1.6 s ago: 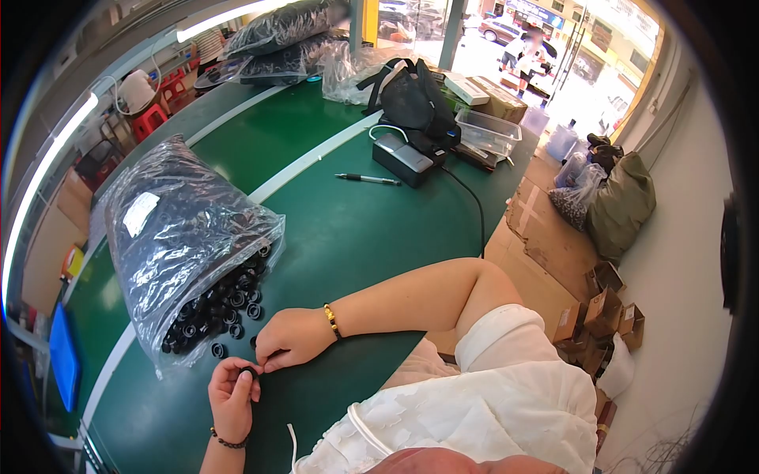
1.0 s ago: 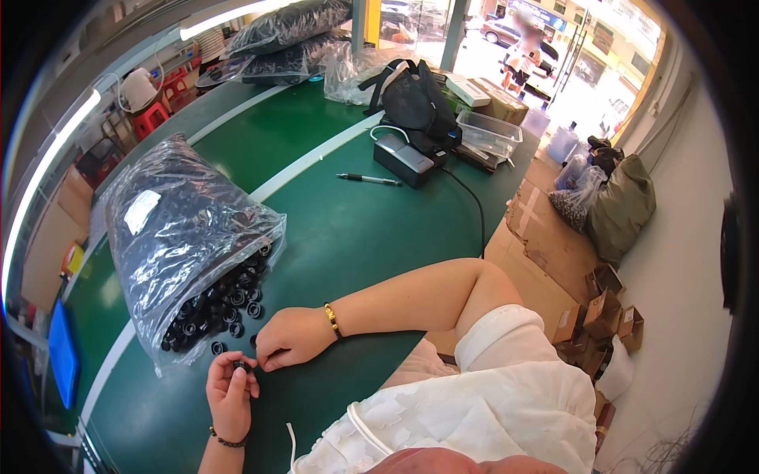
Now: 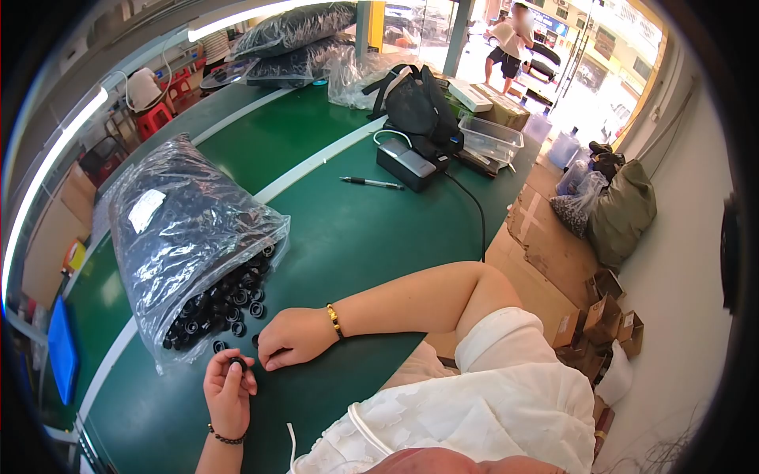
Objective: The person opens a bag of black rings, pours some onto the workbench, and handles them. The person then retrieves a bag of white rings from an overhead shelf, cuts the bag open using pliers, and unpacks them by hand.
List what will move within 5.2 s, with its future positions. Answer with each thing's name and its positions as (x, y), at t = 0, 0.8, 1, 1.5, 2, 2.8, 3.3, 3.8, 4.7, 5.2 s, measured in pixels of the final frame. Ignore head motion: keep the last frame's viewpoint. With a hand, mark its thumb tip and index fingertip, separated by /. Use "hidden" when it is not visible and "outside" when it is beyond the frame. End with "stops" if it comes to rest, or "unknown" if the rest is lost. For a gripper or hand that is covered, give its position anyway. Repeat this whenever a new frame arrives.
left hand: (234, 363)/(236, 354) (239, 365)/(239, 355) (241, 365)/(241, 356) (243, 367)/(243, 358) (238, 365)/(240, 354) (237, 365)/(239, 356) (247, 371)/(247, 361) stops

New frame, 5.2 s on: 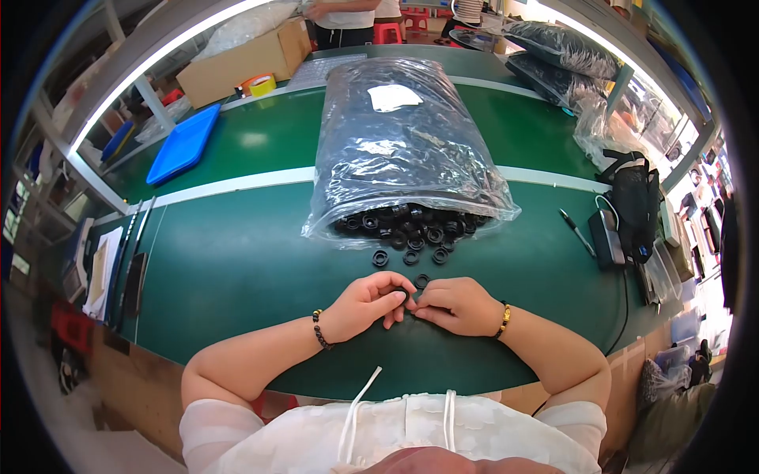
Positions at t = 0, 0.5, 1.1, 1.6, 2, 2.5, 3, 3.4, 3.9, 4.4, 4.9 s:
black ring: (401, 294) (400, 295) (400, 296) (400, 295) (393, 281) (365, 257) (391, 274) (377, 273) hidden hidden hidden
black ring: (379, 258) (379, 258) (379, 258) (379, 258) (379, 258) (379, 258) (386, 260) (397, 265) (408, 269) (415, 266) (415, 266)
black ring: (422, 281) (422, 281) (422, 281) (422, 281) (422, 281) (423, 283) (433, 265) (433, 263) hidden hidden hidden
left hand: (401, 296)/(413, 291) (402, 297)/(413, 294) (402, 299)/(413, 296) (403, 299)/(413, 295) (394, 289)/(395, 272) (369, 260)/(369, 250) (391, 285)/(403, 261) (380, 279)/(383, 258) (392, 292)/(405, 276) (390, 293)/(406, 280) (391, 293)/(399, 286)
right hand: (424, 316)/(421, 309) (422, 315)/(425, 310) (423, 316)/(421, 309) (423, 315)/(421, 310) (424, 314)/(424, 310) (427, 304)/(421, 297) (433, 288)/(428, 279) (427, 301)/(423, 295) (425, 305)/(419, 297) (425, 301)/(420, 294) (424, 308)/(418, 301)

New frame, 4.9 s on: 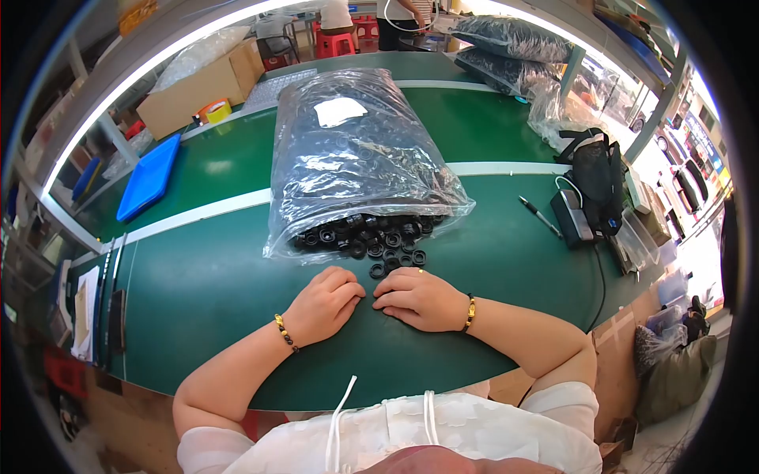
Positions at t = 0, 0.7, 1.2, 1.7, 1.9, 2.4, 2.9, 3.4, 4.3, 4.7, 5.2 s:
left hand: (355, 301)/(361, 293) (355, 306)/(359, 302) (355, 305)/(361, 301) (355, 307)/(363, 301) (161, 375)/(248, 402) (117, 451)/outside outside outside (388, 342)/(382, 335) (279, 465)/(266, 452) (286, 468)/(281, 465)
right hand: (389, 312)/(381, 306) (390, 320)/(377, 319) (386, 320)/(377, 318) (387, 321)/(378, 319) (388, 319)/(377, 318) (384, 317)/(374, 317) (383, 315)/(375, 315) (383, 316)/(374, 317) (388, 308)/(379, 304) (394, 347)/(375, 333) (412, 381)/(376, 359)

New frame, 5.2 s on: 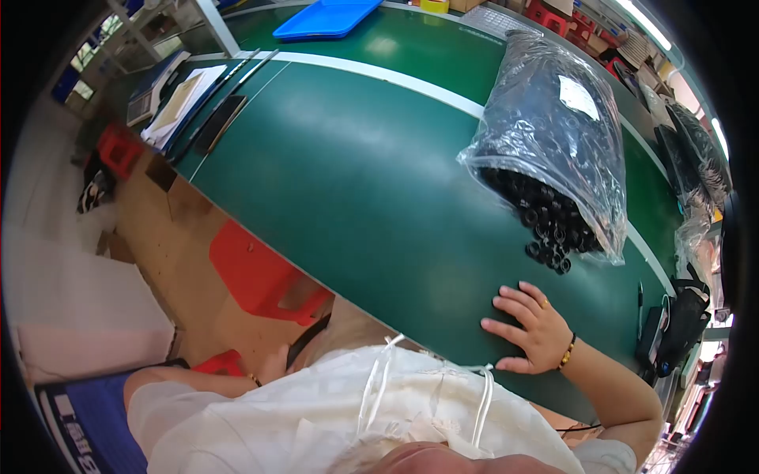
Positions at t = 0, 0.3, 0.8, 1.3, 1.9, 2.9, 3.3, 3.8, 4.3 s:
clear bag of white rings: outside outside outside outside outside outside outside (375, 17) (414, 36)
left hand: (293, 352)/(289, 346) (282, 323)/(277, 320) (276, 371)/(271, 370) (256, 266)/(243, 285) (441, 108)/(430, 116) (440, 102)/(432, 111) (425, 89)/(425, 88) (350, 64)/(361, 71) (362, 73)/(358, 78)
right hand: (499, 364)/(488, 324) (501, 352)/(490, 327) (513, 338)/(486, 330) (463, 158)/(438, 156) outside outside outside (454, 40)/(444, 44) (427, 60)/(427, 76)

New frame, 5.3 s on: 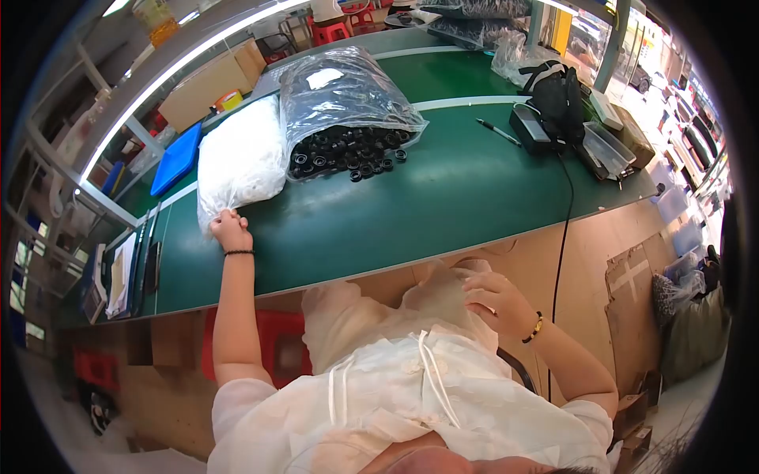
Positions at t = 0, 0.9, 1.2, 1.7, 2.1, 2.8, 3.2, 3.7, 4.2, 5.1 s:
clear bag of white rings: (242, 160) (250, 227) (253, 229) (245, 238) (420, 125) (453, 92) stops
black pen: (499, 132) (499, 132) (499, 132) (499, 132) (499, 132) (499, 132) (502, 145) (546, 147) (574, 162) (581, 168)
left hand: (226, 208)/(225, 212) (180, 253)/(189, 248) (191, 239)/(207, 232) (161, 285)/(187, 259) (344, 58)/(348, 49) (439, 114)/(438, 82) (371, 133)/(369, 112) (320, 134)/(321, 131) (291, 106)/(293, 99) (300, 364)/(299, 380)
right hand: (470, 308)/(469, 303) (261, 189)/(277, 195) (257, 174)/(267, 189) (258, 167)/(260, 156) (491, 54)/(477, 58) (480, 69)/(475, 77) (499, 139)/(504, 137) (549, 163)/(548, 157) (578, 170)/(579, 166) (590, 261)/(585, 271)

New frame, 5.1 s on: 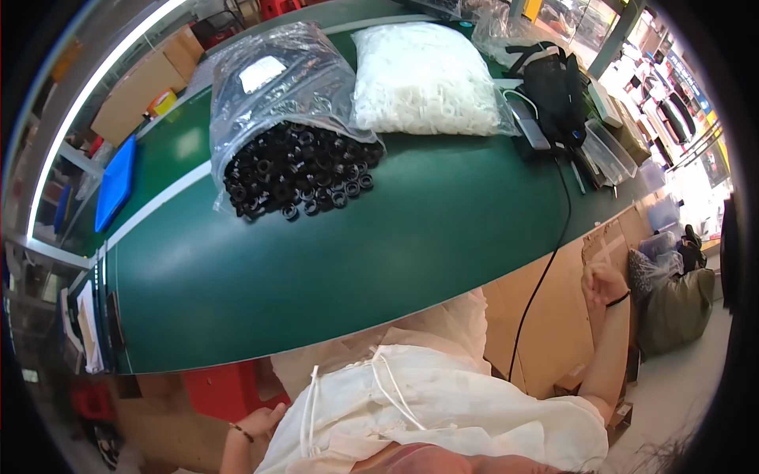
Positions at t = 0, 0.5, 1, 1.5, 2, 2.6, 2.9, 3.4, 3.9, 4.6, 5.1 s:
red-handled pliers: hidden hidden hidden hidden hidden hidden hidden hidden hidden outside (457, 155)
left hand: (286, 410)/(289, 422) (337, 382)/(336, 390) (324, 351)/(319, 353) (302, 391)/(297, 384) (434, 151)/(434, 149) (417, 125)/(416, 126) (413, 127)/(412, 126) (406, 135)/(404, 134) (405, 137)/(407, 132) (408, 139)/(408, 134) (412, 117)/(427, 144)
right hand: (582, 287)/(576, 296) (504, 378)/(498, 390) (476, 340)/(484, 345) (590, 270)/(590, 265) (436, 135)/(439, 127) (431, 126)/(435, 123) (426, 129)/(432, 128) (433, 118)/(430, 114) unknown

